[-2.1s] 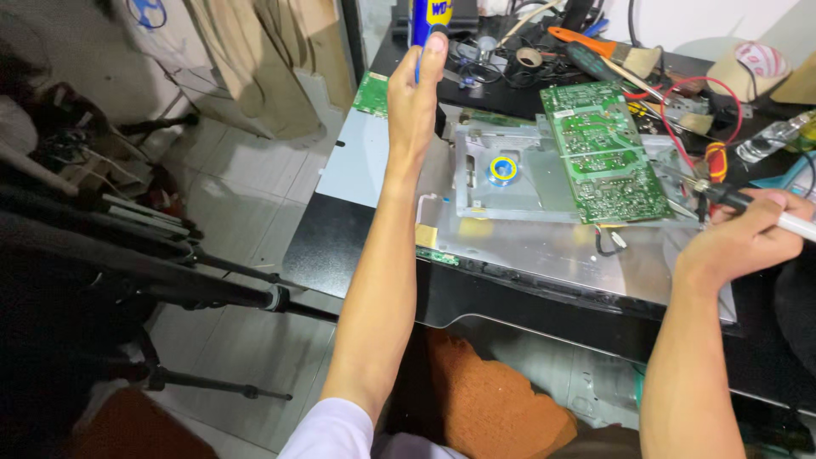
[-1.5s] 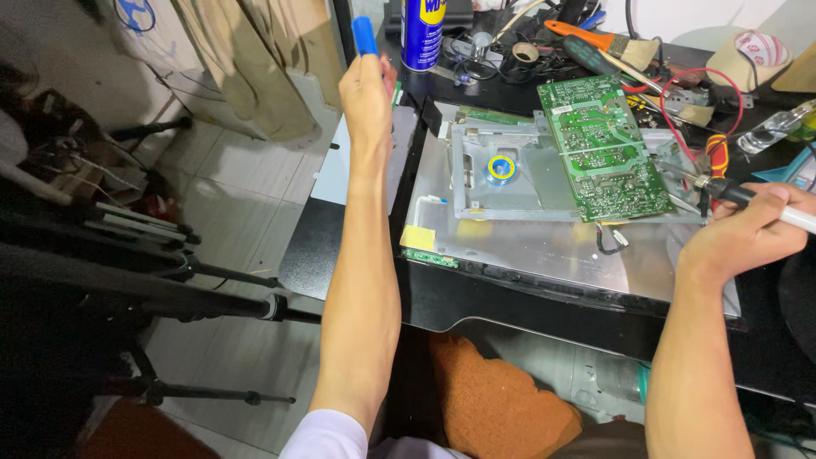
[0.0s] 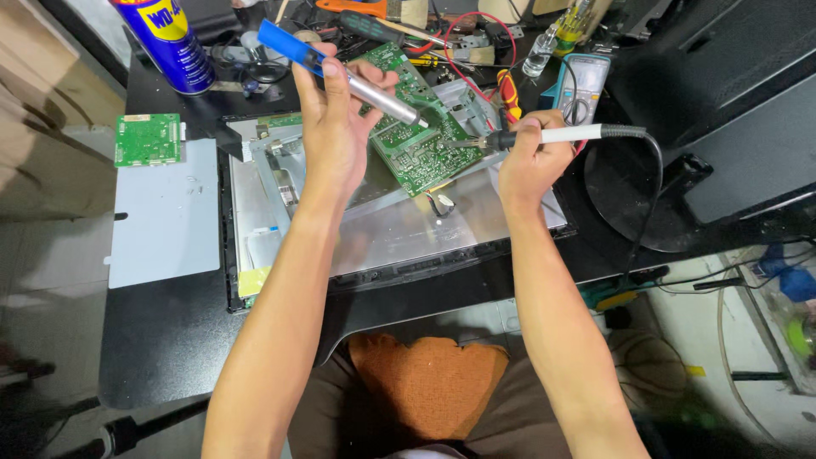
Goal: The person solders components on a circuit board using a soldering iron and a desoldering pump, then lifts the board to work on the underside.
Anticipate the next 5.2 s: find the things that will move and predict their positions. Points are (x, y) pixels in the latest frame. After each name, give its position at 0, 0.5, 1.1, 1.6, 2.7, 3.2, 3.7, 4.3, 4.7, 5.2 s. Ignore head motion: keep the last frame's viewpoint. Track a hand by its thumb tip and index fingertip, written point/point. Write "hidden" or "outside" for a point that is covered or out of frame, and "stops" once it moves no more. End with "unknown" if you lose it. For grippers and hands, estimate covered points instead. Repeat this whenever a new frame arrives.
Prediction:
blue and silver desoldering pump: (342, 74) (364, 81) (380, 91) (380, 92) (237, 95) (110, 112) (111, 123) (103, 128) (93, 128) (109, 115)
white-handled soldering iron: (533, 136) (534, 137) (532, 138) (530, 137) (539, 133) (552, 119) (552, 120) (554, 121) stops
left hand: (328, 65)/(333, 49) (360, 74)/(363, 60) (386, 86)/(385, 72) (385, 89)/(386, 76) (175, 77)/(243, 87) (91, 101)/(142, 121) (81, 110)/(131, 123) (84, 116)/(114, 119) (64, 117)/(105, 119) (81, 107)/(116, 101)
right hand: (530, 123)/(521, 131) (532, 124)/(522, 129) (530, 121)/(522, 129) (528, 121)/(520, 128) (541, 114)/(529, 122) (558, 103)/(542, 116) stops

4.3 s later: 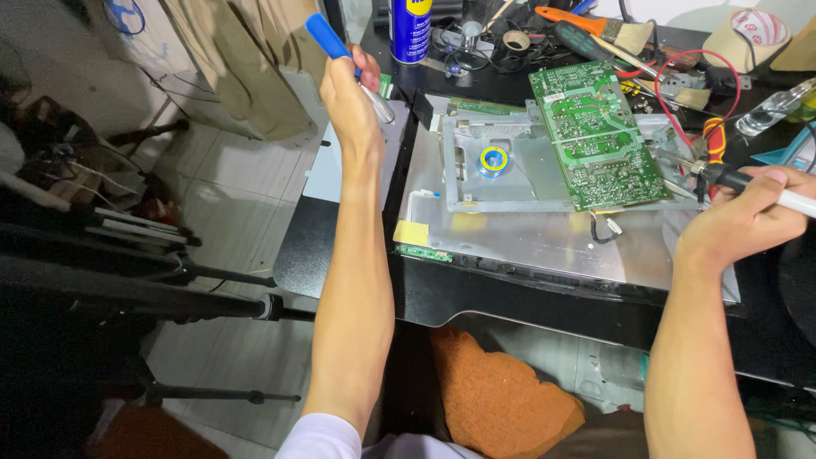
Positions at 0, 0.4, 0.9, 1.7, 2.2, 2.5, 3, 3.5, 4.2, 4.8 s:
blue and silver desoldering pump: (352, 70) (349, 68) (369, 61) (581, 84) (579, 99) (578, 104) (580, 111) (582, 112) (604, 106) (431, 72)
white-handled soldering iron: (760, 189) (763, 189) (762, 195) (726, 204) (724, 202) (723, 199) (722, 200) (722, 200) (738, 203) (740, 200)
left hand: (345, 57)/(362, 65) (336, 54)/(359, 64) (355, 49)/(377, 52) (581, 71)/(580, 57) (581, 92)/(579, 79) (582, 99)/(577, 87) (588, 103)/(580, 92) (590, 106)/(582, 93) (626, 110)/(611, 87) (394, 37)/(435, 66)
right hand: (778, 173)/(748, 181) (781, 173)/(754, 180) (778, 178)/(754, 183) (734, 189)/(717, 189) (732, 186)/(715, 190) (730, 187)/(715, 187) (729, 186)/(714, 188) (728, 186)/(713, 188) (744, 187)/(726, 189) (756, 181)/(733, 184)

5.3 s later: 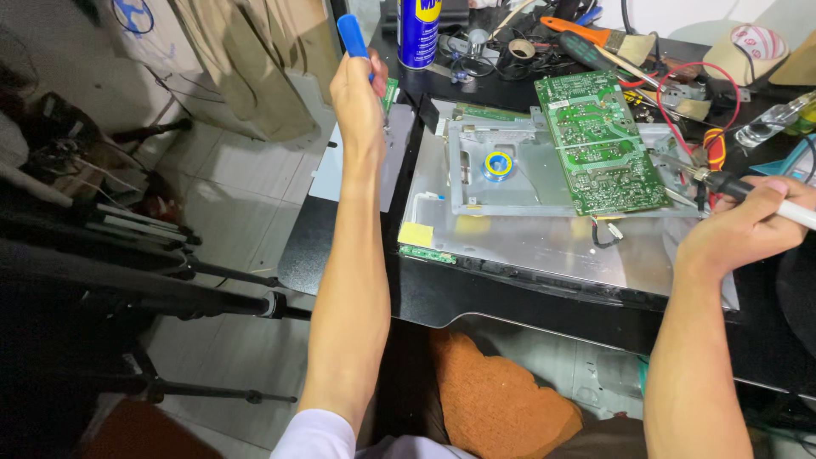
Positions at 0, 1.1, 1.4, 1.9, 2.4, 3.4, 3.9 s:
blue and silver desoldering pump: (365, 66) (577, 87) (580, 97) (583, 102) (593, 112) (604, 123) (584, 111)
white-handled soldering iron: (762, 200) (731, 205) (725, 206) stops
left hand: (361, 55)/(380, 69) (577, 76)/(573, 58) (583, 88)/(581, 72) (589, 94)/(587, 78) (607, 113)/(601, 93) (624, 125)/(614, 104) (596, 108)/(585, 88)
right hand: (780, 186)/(753, 190) (736, 191)/(719, 195) (732, 190)/(718, 193) stops

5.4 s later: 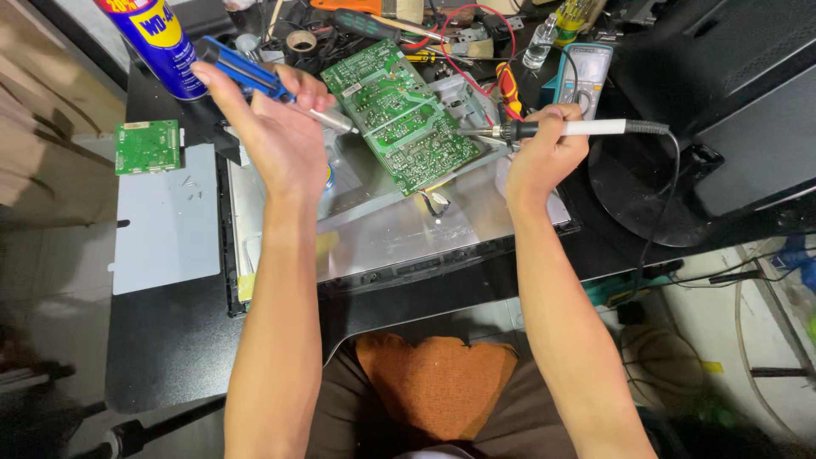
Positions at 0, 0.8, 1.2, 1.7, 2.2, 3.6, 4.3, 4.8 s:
blue and silver desoldering pump: (278, 88) (148, 100) (135, 82) (331, 100) (351, 99) (363, 103) (369, 106) (379, 110)
white-handled soldering iron: (552, 129) (557, 126) (567, 127) (548, 141) (545, 139) (539, 143) stops
left hand: (185, 74)/(284, 89) (105, 83)/(147, 86) (139, 84)/(173, 91) (326, 90)/(320, 74) (351, 92)/(349, 80) (368, 96)/(365, 83) (376, 101)/(372, 87) (390, 108)/(385, 92)
right hand: (553, 109)/(541, 121) (555, 109)/(542, 119) (564, 112)/(552, 122) (549, 126)/(536, 138) (544, 123)/(531, 136) (539, 128)/(527, 138) stops

